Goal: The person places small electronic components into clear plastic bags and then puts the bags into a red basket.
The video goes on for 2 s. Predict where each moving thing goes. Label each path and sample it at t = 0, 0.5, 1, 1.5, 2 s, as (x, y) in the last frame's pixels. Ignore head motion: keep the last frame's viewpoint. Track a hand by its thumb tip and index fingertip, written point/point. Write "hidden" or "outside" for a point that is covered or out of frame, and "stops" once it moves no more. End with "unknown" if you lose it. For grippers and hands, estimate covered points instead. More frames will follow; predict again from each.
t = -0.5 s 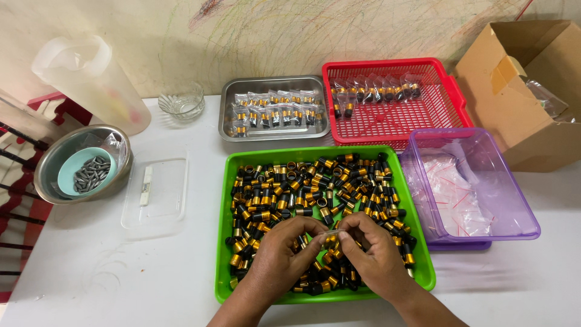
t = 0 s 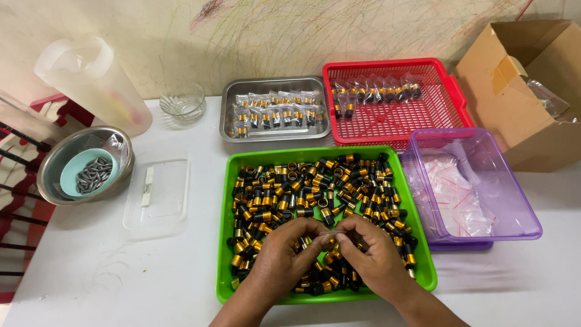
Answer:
small clear plastic bag of gold and black components: (332, 240) (332, 235) (332, 235) (334, 235) (346, 229)
right hand: (336, 236)/(332, 240) (341, 233)/(338, 237) (341, 232)/(339, 237) (339, 234)/(335, 239) (362, 228)/(356, 228)

